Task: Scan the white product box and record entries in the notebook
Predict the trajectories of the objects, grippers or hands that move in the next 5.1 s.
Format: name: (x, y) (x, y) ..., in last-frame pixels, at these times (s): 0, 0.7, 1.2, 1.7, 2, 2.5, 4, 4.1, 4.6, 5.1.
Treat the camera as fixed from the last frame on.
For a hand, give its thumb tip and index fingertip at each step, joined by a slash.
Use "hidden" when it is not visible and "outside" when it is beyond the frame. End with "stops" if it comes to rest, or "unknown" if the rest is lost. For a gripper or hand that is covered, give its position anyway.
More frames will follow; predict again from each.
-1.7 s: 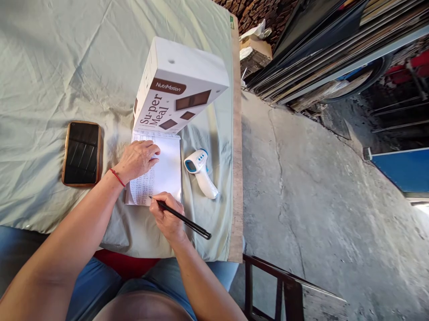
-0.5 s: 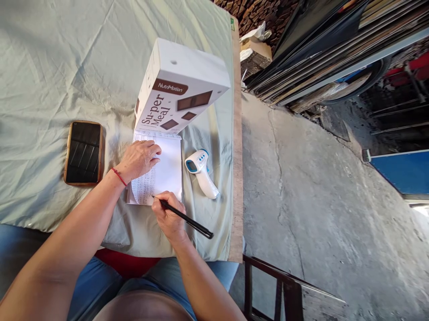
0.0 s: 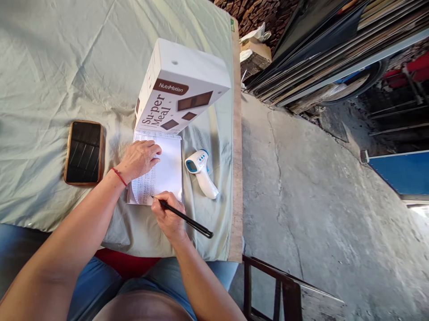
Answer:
white Super Meal box: (180, 90) (180, 90) (180, 90) (180, 90) (180, 90) (180, 90) (178, 77) (178, 76) stops
black pen: (184, 218) (187, 217) (186, 217) (189, 217) (187, 217) (172, 190) (172, 198) stops
white and blue handheld scanner: (201, 172) (201, 172) (201, 172) (201, 172) (201, 172) (201, 172) (210, 130) (191, 129) (184, 130) (184, 132)
left hand: (157, 158)/(157, 156) (156, 158)/(157, 156) (156, 158)/(157, 156) (156, 159)/(157, 156) (156, 158)/(157, 156) (152, 152)/(154, 151) (146, 120)/(134, 105) (147, 119)/(137, 104) stops
right hand: (157, 199)/(154, 202) (158, 199)/(156, 204) (159, 199)/(157, 203) (161, 198)/(158, 204) (159, 199)/(158, 204) (184, 179)/(172, 166) (181, 142)/(176, 143) (170, 146)/(169, 153) (166, 145)/(163, 148) (166, 145)/(165, 152)

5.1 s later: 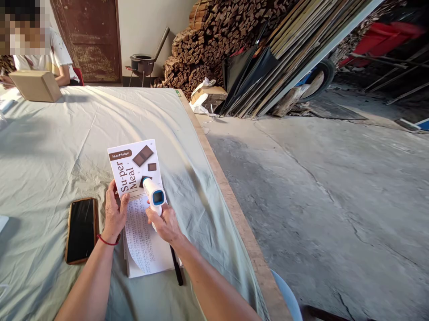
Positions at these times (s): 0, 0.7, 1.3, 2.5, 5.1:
white Super Meal box: (134, 167) (136, 168) (136, 169) (139, 181) (144, 181)
white and blue handheld scanner: (155, 198) (173, 192) (180, 188) (189, 224) (189, 224)
left hand: (127, 193)/(119, 180) (127, 193)/(119, 178) (127, 193)/(118, 179) (128, 202)/(118, 186) (138, 287)/(145, 269)
right hand: (147, 209)/(149, 213) (167, 197)/(164, 198) (175, 190)/(173, 193) (165, 239)/(172, 229) unknown

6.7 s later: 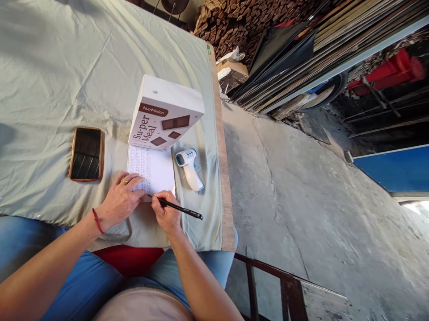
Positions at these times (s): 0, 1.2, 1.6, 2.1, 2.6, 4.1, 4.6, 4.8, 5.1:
right hand: (155, 197)/(153, 201) (156, 197)/(155, 202) (156, 197)/(155, 202) (156, 197)/(156, 202) (157, 197)/(156, 203) (158, 197)/(157, 202) (158, 197)/(157, 202) (158, 197)/(157, 202) (165, 195)/(162, 192)

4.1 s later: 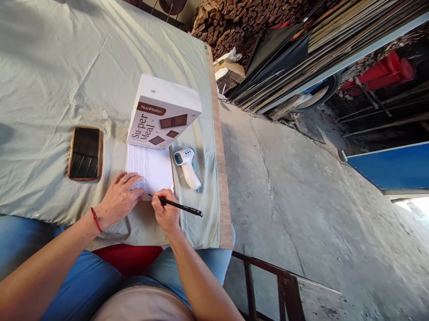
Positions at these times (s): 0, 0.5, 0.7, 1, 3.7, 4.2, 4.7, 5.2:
white Super Meal box: (162, 111) (162, 111) (162, 111) (162, 111) (136, 131) (138, 133) stops
black pen: (178, 205) (178, 205) (178, 205) (179, 212) (152, 211) stops
white and blue handheld scanner: (187, 167) (187, 167) (187, 167) (187, 167) (153, 175) (154, 174) (155, 174) (190, 172)
left hand: (140, 194)/(142, 195) (140, 194)/(142, 195) (140, 194)/(142, 195) (140, 194)/(141, 195) (120, 154)/(115, 140) (119, 156)/(114, 139) (121, 157)/(115, 139) (120, 155)/(114, 135)
right hand: (156, 196)/(155, 201) (156, 196)/(156, 201) (156, 195)/(156, 201) (163, 194)/(160, 190) (141, 176)/(138, 175) unknown

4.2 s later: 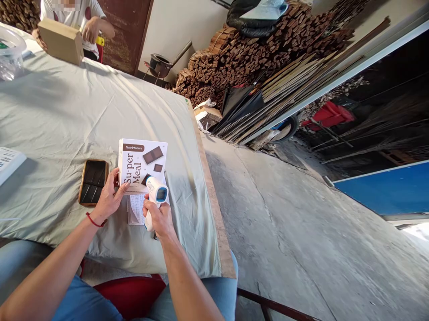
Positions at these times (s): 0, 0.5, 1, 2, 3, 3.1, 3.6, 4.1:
black pen: (156, 235) (156, 235) (156, 235) (160, 217) (179, 234) (180, 233) (175, 233) (175, 233)
white and blue handheld scanner: (156, 199) (157, 199) (186, 197) (187, 205) stops
left hand: (127, 184)/(122, 170) (129, 184)/(124, 169) (128, 183)/(123, 167) (130, 183)/(118, 163) (136, 223)/(140, 226) stops

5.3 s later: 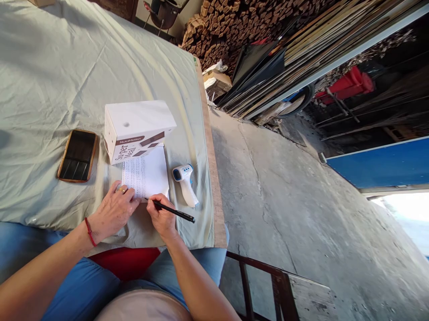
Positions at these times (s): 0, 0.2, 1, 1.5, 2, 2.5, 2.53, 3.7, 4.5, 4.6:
white Super Meal box: (137, 130) (137, 130) (137, 130) (137, 130) (137, 130) (132, 137) (133, 139) (133, 143) stops
black pen: (171, 210) (172, 210) (172, 211) (178, 216) (165, 188) (153, 189) stops
white and blue handheld scanner: (185, 183) (185, 183) (185, 183) (185, 183) (185, 183) (182, 176) (182, 176) (151, 179) (156, 187) (160, 186)
left hand: (130, 204)/(137, 203) (131, 203)/(136, 203) (131, 203)/(136, 203) (132, 204)/(134, 205) (116, 161)/(98, 144) (119, 160)/(107, 140) (119, 161)/(108, 141) (120, 165)/(116, 149) (118, 170)/(106, 140) (118, 170)/(101, 139)
right hand: (150, 200)/(149, 203) (151, 199)/(149, 202) (152, 199)/(150, 202) (156, 200)/(154, 202) (165, 178)/(155, 166) (176, 183)/(181, 177) (176, 182)/(180, 177) (145, 182)/(138, 185) (150, 193)/(145, 193) (154, 191)/(149, 190)

